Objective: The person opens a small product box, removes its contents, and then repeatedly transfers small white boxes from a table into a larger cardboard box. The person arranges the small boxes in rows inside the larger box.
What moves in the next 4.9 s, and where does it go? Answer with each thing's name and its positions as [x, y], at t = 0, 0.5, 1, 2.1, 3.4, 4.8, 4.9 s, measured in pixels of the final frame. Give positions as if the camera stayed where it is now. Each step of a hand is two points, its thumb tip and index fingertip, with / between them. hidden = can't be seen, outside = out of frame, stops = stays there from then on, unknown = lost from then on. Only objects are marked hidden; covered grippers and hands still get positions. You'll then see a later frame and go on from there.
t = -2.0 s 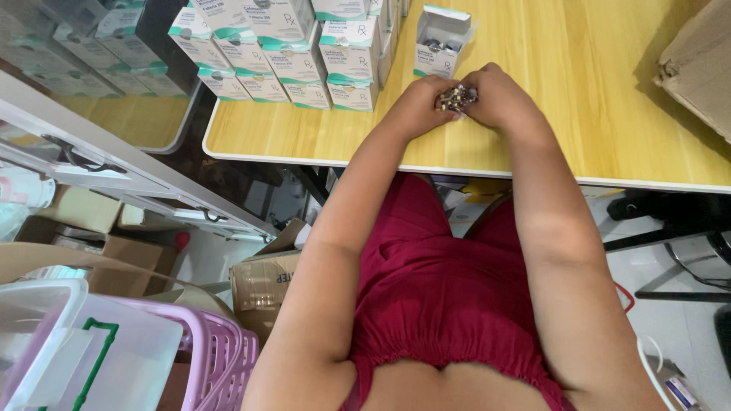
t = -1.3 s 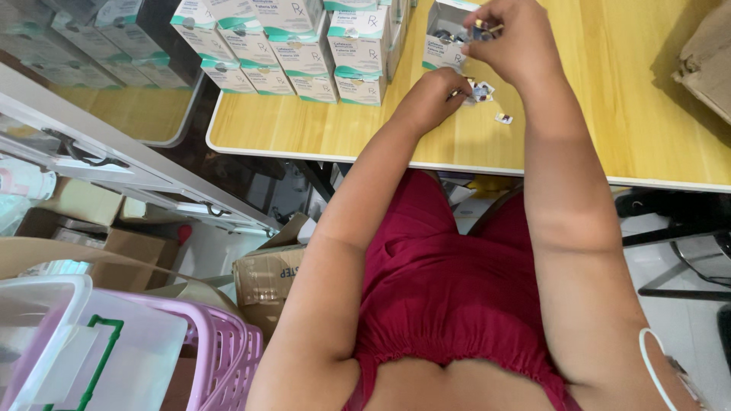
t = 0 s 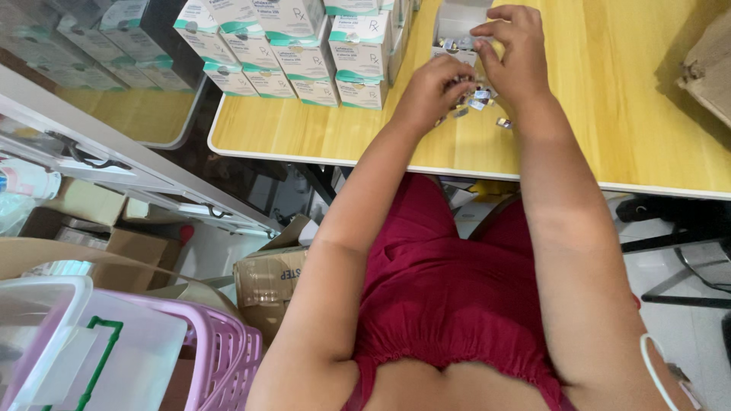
bunch of blister-packed capsules: [474, 96] [461, 103] [461, 103] [463, 93] [462, 82] [462, 97] [469, 98]
white and teal medicine box: [458, 37] [458, 51] stops
left hand: [473, 87]/[471, 73] [448, 51]/[450, 32] [431, 136]/[430, 80] [463, 101]/[464, 85] [467, 86]/[468, 70] [452, 105]/[456, 100] [456, 104]/[459, 100]
right hand: [482, 46]/[479, 37] [468, 55]/[470, 36] [502, 39]/[504, 25] [467, 97]/[466, 88] [500, 39]/[490, 33] [467, 105]/[465, 92] [473, 102]/[473, 90]

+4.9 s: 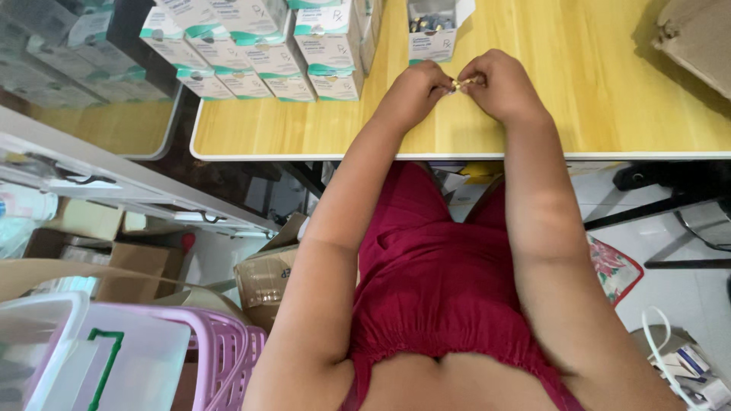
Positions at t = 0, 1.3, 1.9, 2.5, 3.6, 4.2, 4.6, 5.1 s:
bunch of blister-packed capsules: [458, 85] [434, 82] [432, 59] [431, 31] [431, 31] [431, 31] hidden hidden
white and teal medicine box: [433, 32] [433, 32] [433, 32] [430, 38] [439, 31] [439, 53] [434, 50] [441, 51]
left hand: [445, 92]/[449, 87] [446, 90]/[453, 84] [440, 29]/[451, 10] [432, 43]/[415, 4] [443, 52]/[425, 38] [437, 38]/[433, 30] [450, 56]/[431, 21] [441, 64]/[436, 37]
right hand: [463, 89]/[463, 77] [450, 20]/[443, 8] [472, 68]/[471, 64] [462, 38]/[462, 28] [473, 35]/[487, 0] [465, 39]/[465, 41] [459, 38]/[459, 32] [464, 46]/outside

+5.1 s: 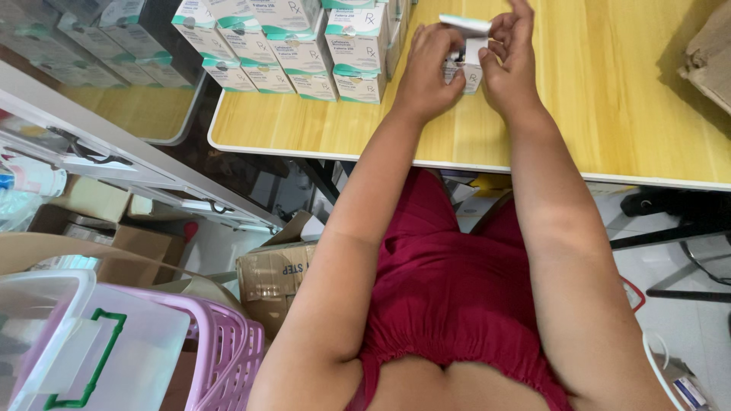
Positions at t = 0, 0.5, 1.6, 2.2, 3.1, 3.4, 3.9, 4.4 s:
white and teal medicine box: [468, 59] [454, 63] [448, 54] [434, 62] [447, 21] [441, 34] [442, 32] [412, 47]
left hand: [461, 70]/[458, 43] [458, 73]/[452, 32] [455, 79]/[449, 50] [449, 94]/[447, 81] [464, 65]/[463, 62] [458, 73]/[454, 74] [465, 64]/[460, 67] unknown
right hand: [484, 52]/outside [466, 53]/[464, 44] [679, 3]/outside outside outside outside outside outside

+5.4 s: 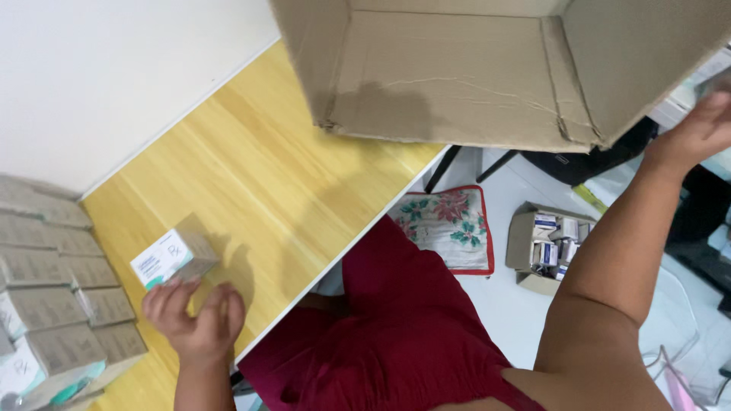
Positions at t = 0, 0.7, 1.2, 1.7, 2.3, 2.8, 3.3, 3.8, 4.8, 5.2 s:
white and teal medicine box: [174, 258] [174, 258] [174, 258] [174, 258] [174, 258] [174, 258] [174, 258] [174, 258] [221, 281] [251, 294]
open white and teal medicine box: [715, 82] hidden hidden hidden hidden outside outside outside hidden hidden
large cardboard box: [468, 57] [468, 72] [487, 71] [484, 54] [530, 29] [468, 89] [465, 120] [480, 146] [404, 186] [416, 207]
left hand: [222, 285]/[223, 292] [283, 97]/[205, 68] [284, 33]/outside [271, 69]/[240, 34] outside outside [364, 258]/[378, 197] [339, 227]/[320, 189] [225, 310]/[171, 303] [268, 325]/[176, 310]
right hand: [690, 93]/[730, 67] [580, 121]/[616, 93] unknown

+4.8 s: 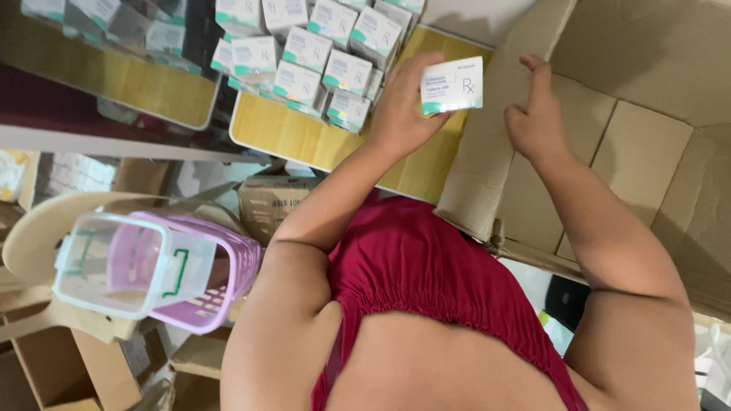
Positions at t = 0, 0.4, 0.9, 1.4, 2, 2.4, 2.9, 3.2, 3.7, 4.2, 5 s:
white and teal medicine box: [452, 86] [556, 111] [529, 101] [530, 66] [515, 50] [489, 69] stops
large cardboard box: [611, 154] [616, 174] [600, 185] [590, 179] [576, 171] stops
white and teal medicine box: [375, 33] [375, 33] [375, 33] [375, 33] outside outside [531, 57] [505, 58] [505, 39] stops
white and teal medicine box: [346, 72] [346, 72] [346, 72] [346, 72] [346, 72] [346, 72] [346, 72] [346, 72] [360, 67] [554, 54] [524, 71]
left hand: [448, 109]/[436, 60] [537, 145]/[532, 62] [511, 123]/[523, 44] [469, 92]/[487, 36] [410, 46]/[442, 2] [447, 28]/outside [409, 76]/[406, 29] [354, 124]/[351, 70] [353, 87]/[374, 54] [551, 95]/outside [352, 93]/[340, 60]
right hand: [516, 109]/[527, 58] [493, 91]/[527, 50] [531, 114]/[540, 59] [537, 64]/[530, 66] [534, 46]/[559, 34] [541, 68]/outside [525, 82]/[555, 36] [493, 84]/[527, 41] [511, 52]/[508, 47] [579, 122]/[627, 7] [512, 88]/[549, 54]

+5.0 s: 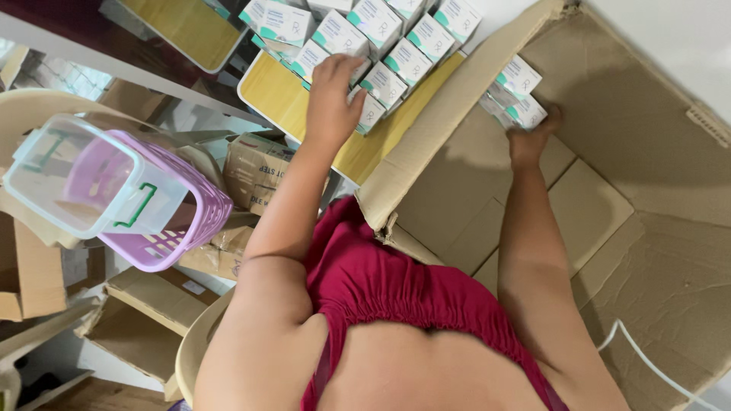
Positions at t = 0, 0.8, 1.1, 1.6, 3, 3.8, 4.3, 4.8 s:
white and teal medicine box: [525, 112] [516, 124] [516, 124] [516, 124] hidden hidden hidden hidden
white and teal medicine box: [376, 22] [420, 26] [542, 82] [549, 129] hidden [545, 93] stops
white and teal medicine box: [311, 62] [311, 62] [311, 62] [311, 62] [510, 120] [488, 107] [498, 109] [507, 111]
white and teal medicine box: [339, 35] [339, 35] [339, 35] [339, 35] [339, 35] [339, 30] [489, 118] [484, 140]
left hand: [365, 92]/[361, 58] [410, 61]/[415, 0] [520, 134]/[545, 88] [407, 106]/[406, 71] [458, 175]/[450, 111] [359, 61]/[312, 16] [484, 169]/[482, 113] [346, 50]/[290, 14]
right hand: [511, 125]/[551, 102] [538, 98]/[559, 78] [514, 120]/[578, 51] [543, 150]/[567, 116] [514, 152]/[547, 100] [490, 108]/[495, 102] [462, 167]/[513, 92] [477, 157]/[490, 122]

